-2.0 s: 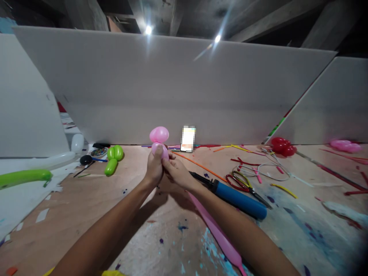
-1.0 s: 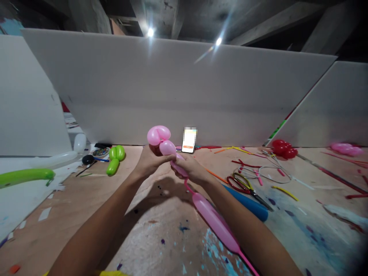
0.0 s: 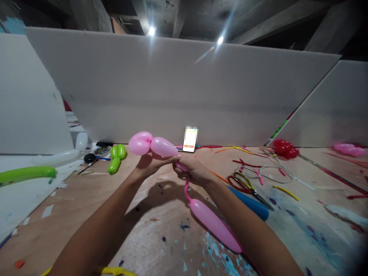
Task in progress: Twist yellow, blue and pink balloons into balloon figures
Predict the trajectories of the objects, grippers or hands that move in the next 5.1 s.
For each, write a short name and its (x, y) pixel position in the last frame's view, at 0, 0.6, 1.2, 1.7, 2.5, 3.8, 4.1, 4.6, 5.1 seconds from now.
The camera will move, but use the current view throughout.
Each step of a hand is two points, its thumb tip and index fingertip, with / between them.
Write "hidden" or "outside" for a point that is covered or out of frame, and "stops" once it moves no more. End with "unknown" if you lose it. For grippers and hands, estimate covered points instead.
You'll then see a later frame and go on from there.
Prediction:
long pink twisting balloon: (181, 166) (178, 159) (181, 168) (179, 166) (177, 174) (180, 210) (177, 204) (180, 170) (176, 161)
left hand: (176, 162)/(169, 152) (179, 151)/(178, 147) (168, 144)/(170, 144) (172, 149)/(171, 146) (164, 141)/(157, 142) (177, 157)/(165, 164) (170, 145)/(165, 152) (169, 153)/(167, 139) (177, 157)/(173, 151)
right hand: (173, 163)/(176, 165) (171, 159)/(171, 152) (172, 155)/(172, 166) (170, 156)/(176, 168) (172, 161)/(162, 175) (161, 189)/(174, 189) (162, 178)/(163, 183) (175, 153)/(167, 165) (174, 159)/(175, 165)

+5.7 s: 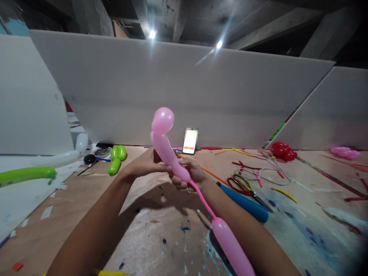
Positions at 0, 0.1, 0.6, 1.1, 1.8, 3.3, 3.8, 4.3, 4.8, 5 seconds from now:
long pink twisting balloon: (181, 172) (181, 172) (178, 166) (182, 164) (180, 162) (193, 164) (189, 158) (189, 156) (196, 168) (189, 171)
left hand: (174, 169)/(179, 156) (174, 168)/(177, 155) (180, 158)/(171, 160) (167, 145)/(168, 141) (174, 161)/(177, 154) (179, 180)/(202, 161) (191, 180)/(193, 150) (181, 165)/(184, 148) (161, 153)/(176, 147) (164, 150)/(178, 140)
right hand: (179, 161)/(171, 171) (177, 162)/(172, 171) (173, 168)/(172, 165) (178, 152)/(176, 166) (175, 160)/(184, 171) (198, 158)/(188, 155) (191, 162)/(190, 164) (185, 162)/(186, 159) (195, 153)/(187, 157) (182, 161)/(177, 157)

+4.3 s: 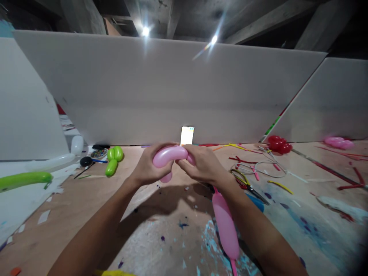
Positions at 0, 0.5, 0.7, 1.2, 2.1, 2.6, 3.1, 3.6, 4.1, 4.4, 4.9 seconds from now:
long pink twisting balloon: (183, 153) (191, 165) (183, 168) (181, 172) (177, 165) (163, 170) (164, 170) (176, 171) (174, 172) (167, 172) (173, 176)
left hand: (175, 164)/(178, 146) (155, 152)/(170, 145) (158, 149)/(171, 138) (169, 151)/(172, 145) (167, 145)/(164, 147) (169, 151)/(157, 161) unknown
right hand: (179, 160)/(180, 157) (190, 151)/(182, 155) (176, 159)/(172, 155) (175, 157)/(169, 169) (165, 163)/(166, 163) (159, 172)/(163, 181) (160, 171)/(163, 181) (167, 157)/(173, 169) (166, 155)/(170, 170) (162, 160)/(165, 175) (163, 158)/(166, 171)

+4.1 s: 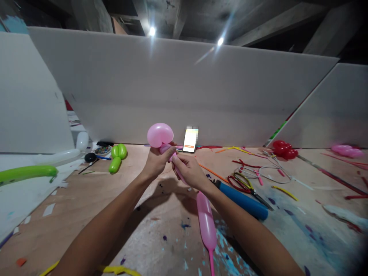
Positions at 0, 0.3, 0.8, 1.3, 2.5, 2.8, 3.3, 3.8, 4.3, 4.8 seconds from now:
long pink twisting balloon: (179, 172) (172, 171) (178, 176) (185, 179) (172, 151) (179, 161) (148, 189) (144, 183) (147, 184) (147, 186)
left hand: (177, 146)/(175, 147) (175, 150)/(169, 156) (174, 146)/(172, 155) (168, 140)/(167, 139) (179, 157)/(176, 141) (179, 164)/(183, 152) (180, 161)/(178, 169) (175, 158)/(173, 158) (175, 153)/(176, 152) (176, 153)/(176, 156)
right hand: (172, 155)/(175, 170) (167, 160)/(170, 175) (168, 158)/(171, 171) (172, 159)/(174, 172) (190, 147)/(182, 149) (188, 161)/(187, 164) (182, 163)/(177, 157) (181, 159)/(184, 137) (182, 154)/(180, 147) (182, 150)/(181, 156)

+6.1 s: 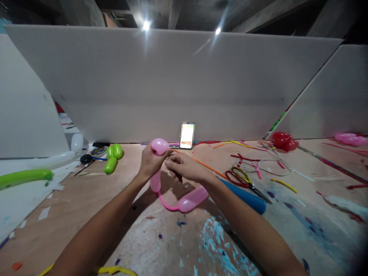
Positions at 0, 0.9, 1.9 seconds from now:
long pink twisting balloon: (155, 183) (149, 177) (165, 173)
left hand: (172, 151)/(164, 149) (170, 149)/(163, 149) (162, 164)/(172, 158)
right hand: (165, 163)/(168, 171) (166, 160)/(164, 162) (171, 161)/(170, 164)

